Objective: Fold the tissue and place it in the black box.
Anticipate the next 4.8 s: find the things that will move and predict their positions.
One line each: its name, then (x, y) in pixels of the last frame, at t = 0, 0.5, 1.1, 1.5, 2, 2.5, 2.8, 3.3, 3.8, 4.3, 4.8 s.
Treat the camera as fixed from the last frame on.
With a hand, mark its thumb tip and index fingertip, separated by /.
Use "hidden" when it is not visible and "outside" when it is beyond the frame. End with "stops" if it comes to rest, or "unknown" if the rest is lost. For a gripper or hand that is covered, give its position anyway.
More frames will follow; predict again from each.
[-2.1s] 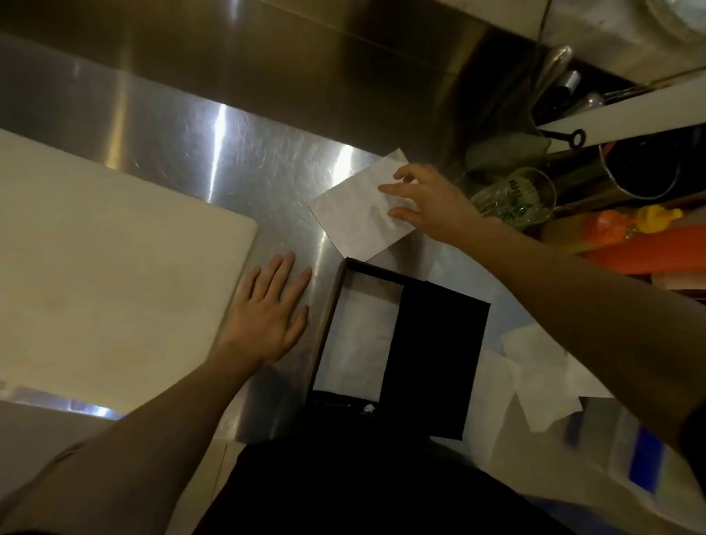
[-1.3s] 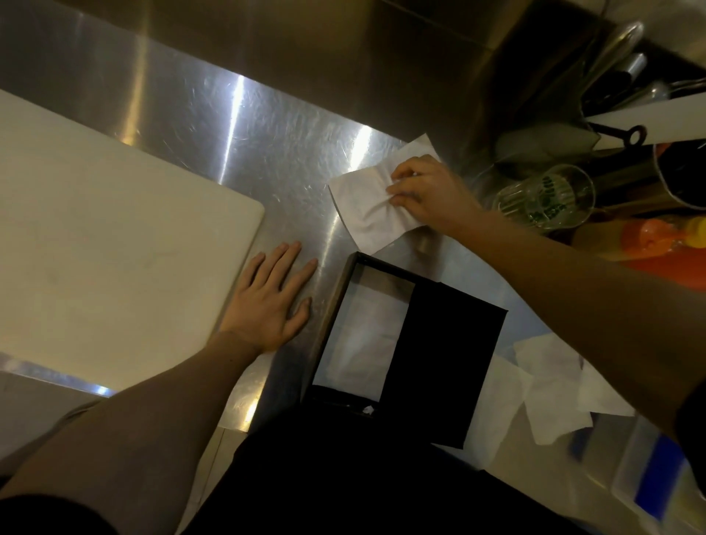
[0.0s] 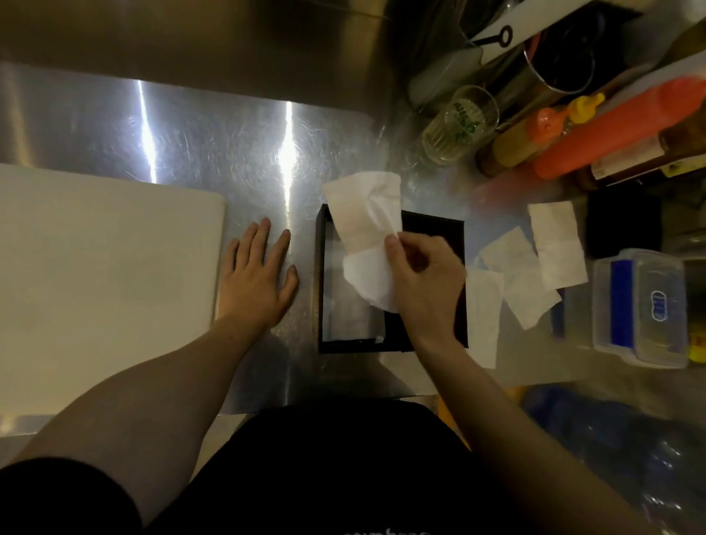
white tissue sheet: (368, 237) (354, 266) (356, 260) (351, 260) (355, 264) (351, 267) (354, 281) stops
white tissue sheet: (482, 317) (482, 317) (482, 317) (482, 317) (482, 317) (482, 317) (482, 317) (482, 317) (478, 303) (476, 306) (487, 314)
right hand: (390, 240)/(391, 238) (357, 270)/(373, 257) (328, 271)/(348, 229) (326, 275)/(337, 237) (336, 282)/(345, 245) (332, 284)/(345, 242) (390, 281)/(404, 251) (490, 317)/(494, 313) (481, 310)/(483, 310) (493, 311)/(487, 309) (505, 297)/(506, 293)

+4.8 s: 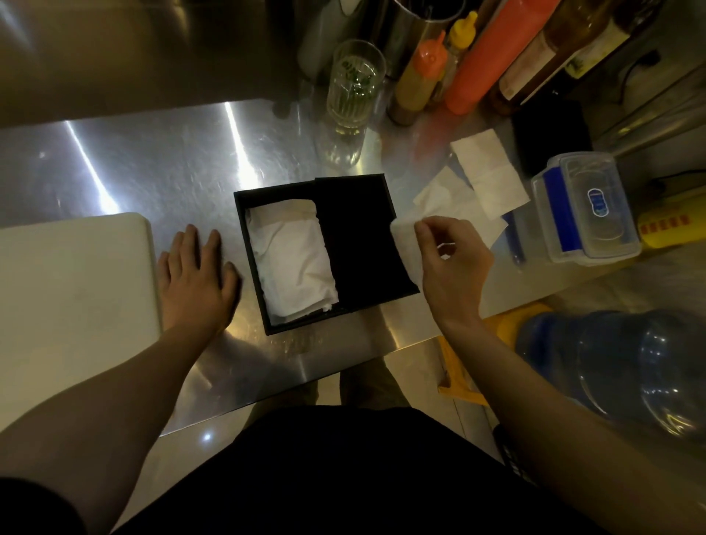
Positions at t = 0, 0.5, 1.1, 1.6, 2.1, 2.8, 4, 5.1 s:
white tissue sheet: (411, 249) (321, 234) (279, 255) (277, 254) (288, 246) (291, 260) stops
white tissue sheet: (457, 205) (457, 205) (457, 205) (457, 205) (457, 205) (457, 205) (450, 210) (399, 194)
right hand: (420, 227)/(421, 222) (337, 193)/(337, 190) (286, 232)/(292, 232) (272, 248)/(280, 221) (265, 272)/(270, 229) (350, 214)/(358, 183) (459, 207)/(464, 204) (409, 191)/(410, 184)

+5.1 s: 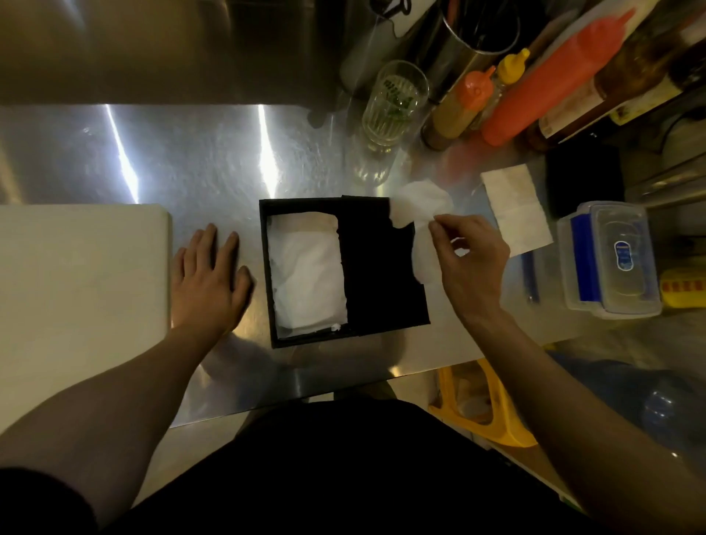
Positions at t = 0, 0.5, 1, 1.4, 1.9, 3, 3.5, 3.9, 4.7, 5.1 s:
white tissue sheet: (425, 226) (336, 236) (300, 263) (294, 262) (302, 257) (304, 271) stops
right hand: (436, 226)/(438, 219) (365, 229)/(366, 221) (302, 260)/(319, 253) (292, 252)/(298, 224) (277, 279)/(290, 235) (297, 272)/(305, 236) (418, 235)/(431, 211) (479, 211)/(492, 198) (511, 204)/(518, 199) (515, 200)/(513, 200)

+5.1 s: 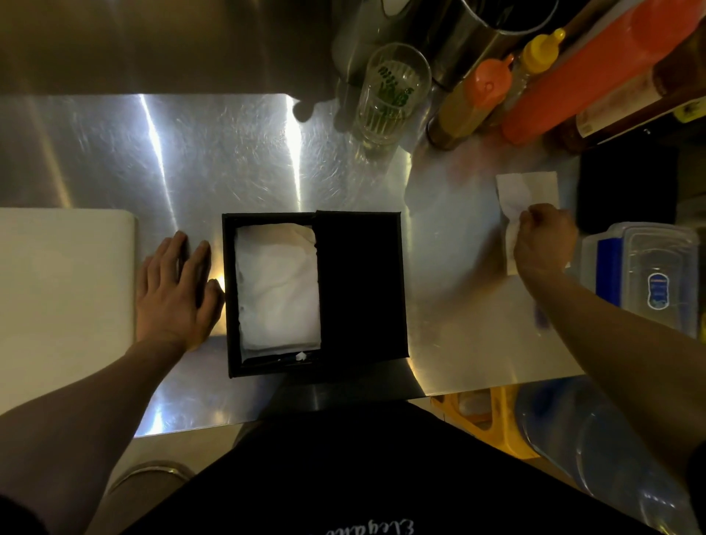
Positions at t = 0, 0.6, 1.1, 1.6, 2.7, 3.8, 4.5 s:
white tissue sheet: (527, 218) (444, 251) (444, 254) (445, 258) (438, 244) (285, 276) (294, 267)
right hand: (533, 213)/(532, 211) (450, 249)/(450, 241) (450, 263)/(457, 255) (453, 262)/(453, 260) (455, 249)/(455, 246) (271, 287)/(285, 288) (254, 298)/(273, 252)

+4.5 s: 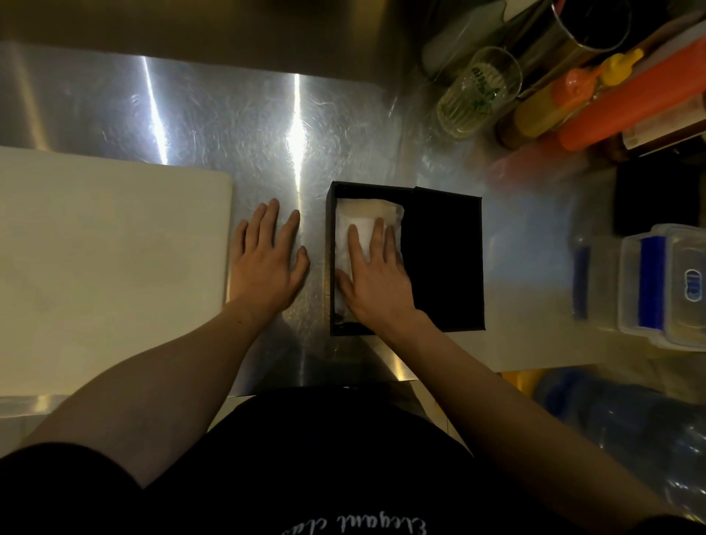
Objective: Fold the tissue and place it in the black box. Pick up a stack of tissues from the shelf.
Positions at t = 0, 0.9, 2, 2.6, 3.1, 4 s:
white tissue sheet: (366, 245) (363, 252) (417, 384) hidden hidden hidden
left hand: (299, 249)/(289, 213) (301, 249)/(291, 212) (271, 380)/(222, 297) unknown
right hand: (338, 267)/(358, 226) (349, 255)/(360, 220) (366, 336)/(348, 251) unknown

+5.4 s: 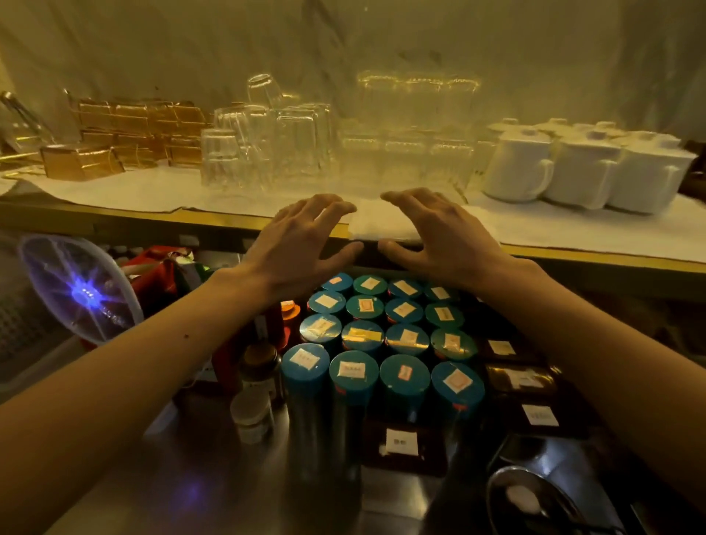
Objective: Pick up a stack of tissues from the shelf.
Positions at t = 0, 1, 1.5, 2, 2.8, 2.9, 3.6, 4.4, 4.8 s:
stack of white tissues: (384, 221) (431, 228) (420, 209) (396, 186) (465, 228) (483, 240) outside hidden hidden
left hand: (358, 247)/(351, 211) (375, 223)/(376, 200) (379, 225)/(362, 170) (356, 196)/(330, 154) (410, 198)/(419, 198) (428, 201)/(437, 202) (579, 395)/(597, 386) unknown
right hand: (382, 243)/(384, 192) (421, 210)/(421, 205) (421, 192)/(412, 184) (411, 169)/(399, 159) (501, 206)/(486, 204) (527, 223)/(511, 219) outside unknown

